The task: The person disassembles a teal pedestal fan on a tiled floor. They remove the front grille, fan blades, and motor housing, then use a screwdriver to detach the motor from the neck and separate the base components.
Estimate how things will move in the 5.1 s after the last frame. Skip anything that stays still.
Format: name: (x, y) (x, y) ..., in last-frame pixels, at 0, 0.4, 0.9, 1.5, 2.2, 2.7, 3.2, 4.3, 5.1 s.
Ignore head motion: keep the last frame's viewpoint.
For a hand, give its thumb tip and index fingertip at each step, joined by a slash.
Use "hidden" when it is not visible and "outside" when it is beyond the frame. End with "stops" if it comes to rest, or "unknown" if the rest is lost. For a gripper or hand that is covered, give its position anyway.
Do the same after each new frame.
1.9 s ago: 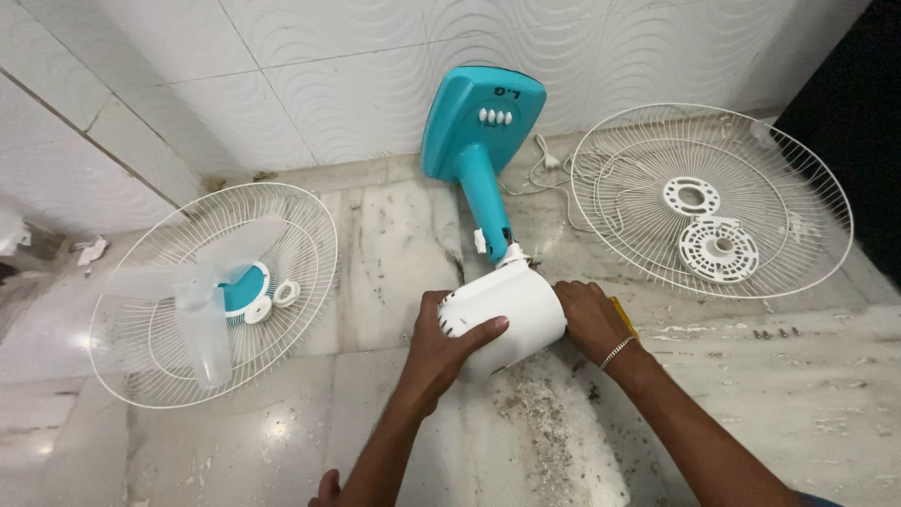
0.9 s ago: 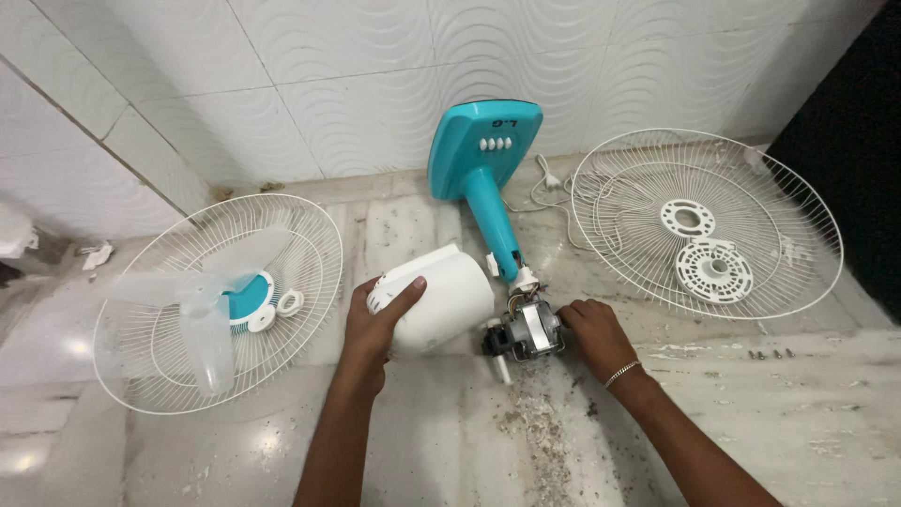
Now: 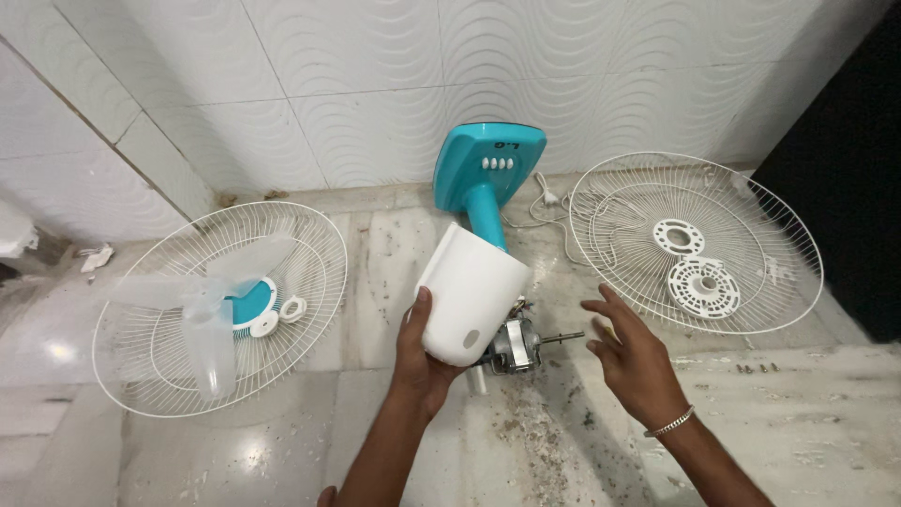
white plastic motor housing: (469, 296) (484, 297) (544, 283) (593, 288) (655, 201) (635, 188) (626, 172) stops
teal fan stand with motor: (483, 211) (483, 211) (483, 211) (483, 211) (494, 216) (496, 205) (500, 209) (512, 213) (496, 211)
left hand: (419, 289)/(449, 290) (422, 301)/(473, 310) (523, 311)/(517, 302) (503, 320)/(476, 296) (529, 358)/(497, 295) (524, 340)/(488, 288) (519, 338)/(480, 288) (528, 373)/(499, 312) (507, 369)/(482, 316)
right hand: (585, 345)/(584, 308) (569, 366)/(577, 330) (548, 355)/(596, 283) (607, 333)/(641, 295) (648, 220)/(703, 216) (628, 208)/(664, 215) (636, 233)/(653, 226) (615, 312)/(615, 297) (587, 351)/(562, 324)

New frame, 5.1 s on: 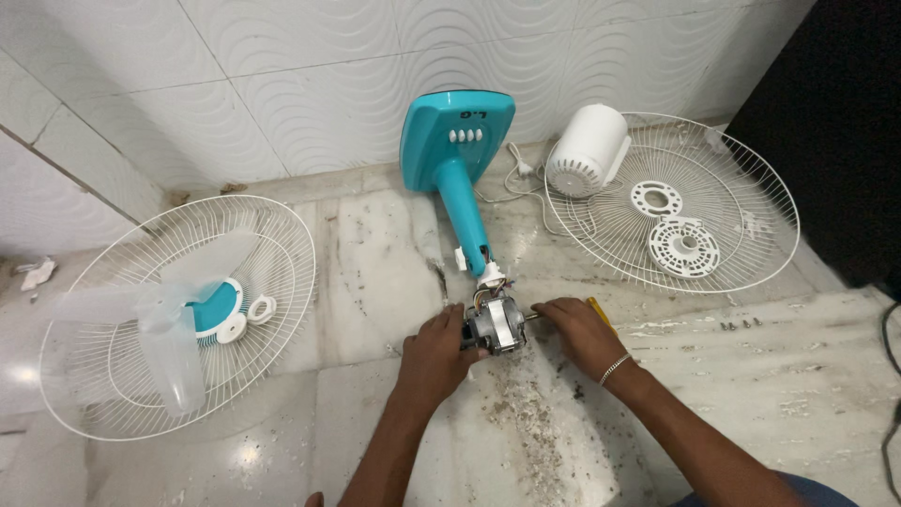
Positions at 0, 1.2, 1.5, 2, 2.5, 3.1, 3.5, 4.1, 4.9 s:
teal fan stand with motor: (458, 197) (472, 209) (476, 207) (477, 212) (476, 217) (502, 243) (510, 250) stops
left hand: (486, 358)/(457, 306) (465, 334)/(412, 291) (448, 334)/(415, 286) (411, 340)/(414, 306) (397, 346)/(406, 310) (390, 344)/(397, 307) (386, 335)/(376, 281) (404, 357)/(358, 302) (389, 316)/(345, 319)
right hand: (565, 331)/(538, 306) (526, 331)/(513, 302) (637, 292)/(637, 258) (658, 285)/(651, 267) (555, 250)/(605, 187) (578, 253)/(608, 220) (587, 265)/(609, 203) (603, 289)/(609, 276) (606, 355)/(617, 315)

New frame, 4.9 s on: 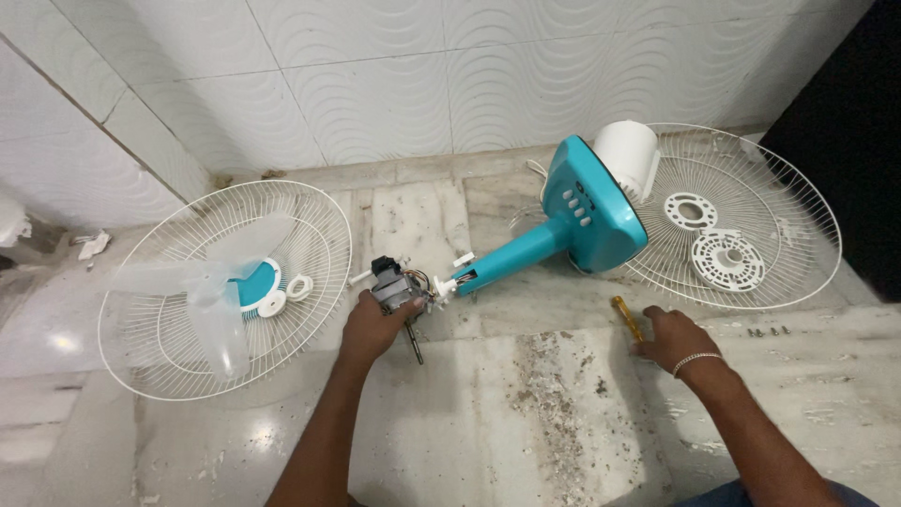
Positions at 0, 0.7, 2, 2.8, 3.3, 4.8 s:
teal fan stand with motor: (536, 245) (537, 246) (537, 247) (539, 248) (531, 241) (543, 267)
yellow-handled screwdriver: (631, 324) (652, 275) (575, 336) (584, 327) (682, 279) (650, 328)
left hand: (421, 303)/(378, 304) (420, 318)/(383, 307) (427, 320)/(396, 295) (427, 333)/(364, 285) (469, 325)/(448, 282) (421, 363)/(404, 274)
right hand: (632, 353)/(645, 315) (650, 293)/(654, 278) (563, 345)/(558, 321) (568, 333)/(566, 307) (647, 278)/(662, 255) (620, 344)/(652, 352)

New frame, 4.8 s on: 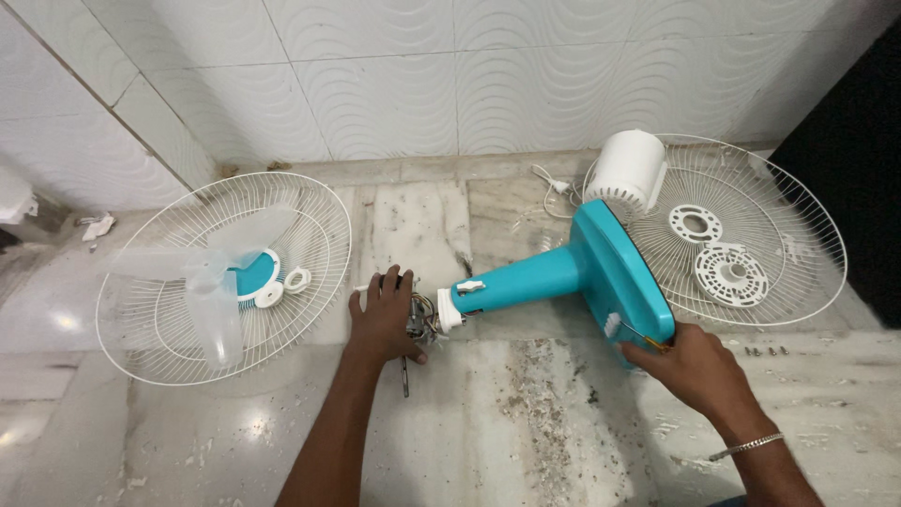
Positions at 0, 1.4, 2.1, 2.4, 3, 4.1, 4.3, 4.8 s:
yellow-handled screwdriver: (652, 341) (662, 330) (584, 330) (548, 325) (561, 320) (596, 359) stops
left hand: (419, 365)/(406, 274) (444, 313)/(427, 315) (443, 306)/(426, 303) (421, 292)/(428, 265) (480, 316)/(474, 293) (474, 311)/(478, 294) (472, 307)/(478, 289) (472, 321)/(472, 295)
right hand: (621, 355)/(652, 365) (627, 308)/(626, 307) (580, 349)/(585, 332) (556, 342)/(556, 319) (561, 334)/(562, 322) (648, 271)/(673, 239) (637, 263)/(661, 234) (644, 279)/(661, 256)

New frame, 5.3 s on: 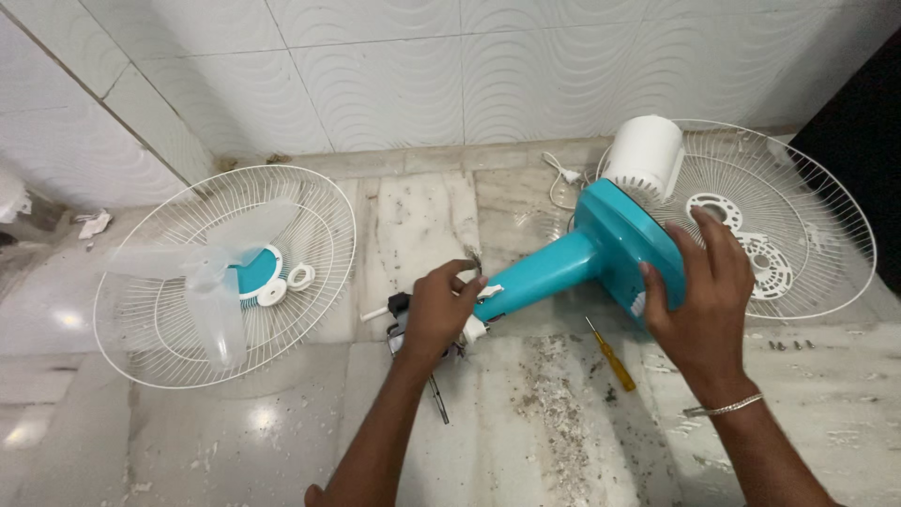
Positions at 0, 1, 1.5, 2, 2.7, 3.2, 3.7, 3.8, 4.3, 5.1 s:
left hand: (480, 282)/(472, 267) (495, 289)/(493, 279) (502, 277)/(487, 288) (500, 280)/(486, 282) (509, 285)/(489, 272) (471, 282)/(458, 274) (483, 287)/(485, 271) (482, 282)/(483, 266) (493, 268)/(475, 270) (489, 275)/(467, 266)
right hand: (645, 269)/(666, 230) (649, 270)/(676, 230) (651, 276)/(672, 239) (654, 277)/(677, 239) (659, 282)/(684, 243) (647, 283)/(678, 246) (635, 293)/(677, 259) (635, 294)/(677, 264) (630, 300)/(668, 264) (629, 297)/(668, 258)

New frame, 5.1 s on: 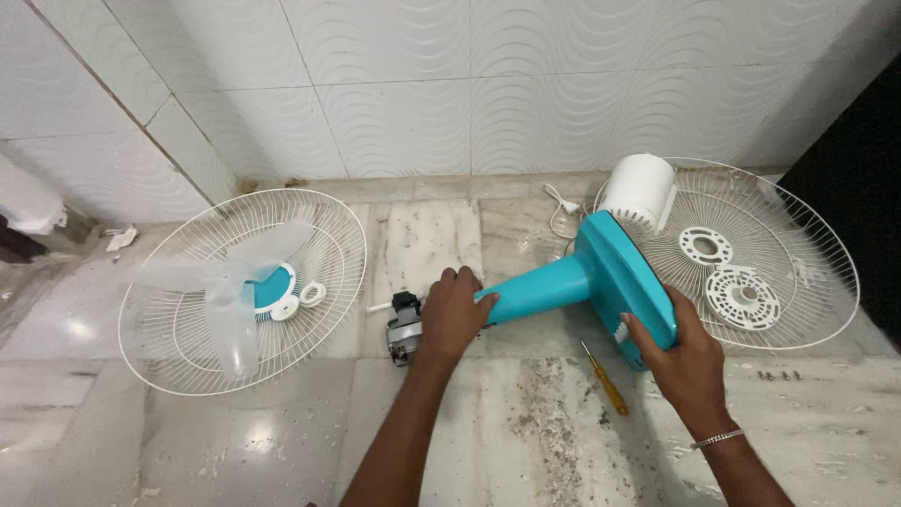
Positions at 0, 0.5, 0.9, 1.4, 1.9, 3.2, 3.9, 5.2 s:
left hand: (495, 299)/(474, 291) (478, 314)/(485, 301) (490, 318)/(483, 307) (496, 303)/(478, 302) (496, 316)/(479, 301) (487, 319)/(483, 303) (489, 328)/(482, 273) (477, 315)/(472, 289)
right hand: (625, 321)/(661, 285) (626, 321)/(660, 286) (624, 321)/(660, 286) (626, 317)/(661, 284) (621, 319)/(658, 286) (614, 302)/(627, 256) (612, 303)/(612, 275) (626, 300)/(634, 270)

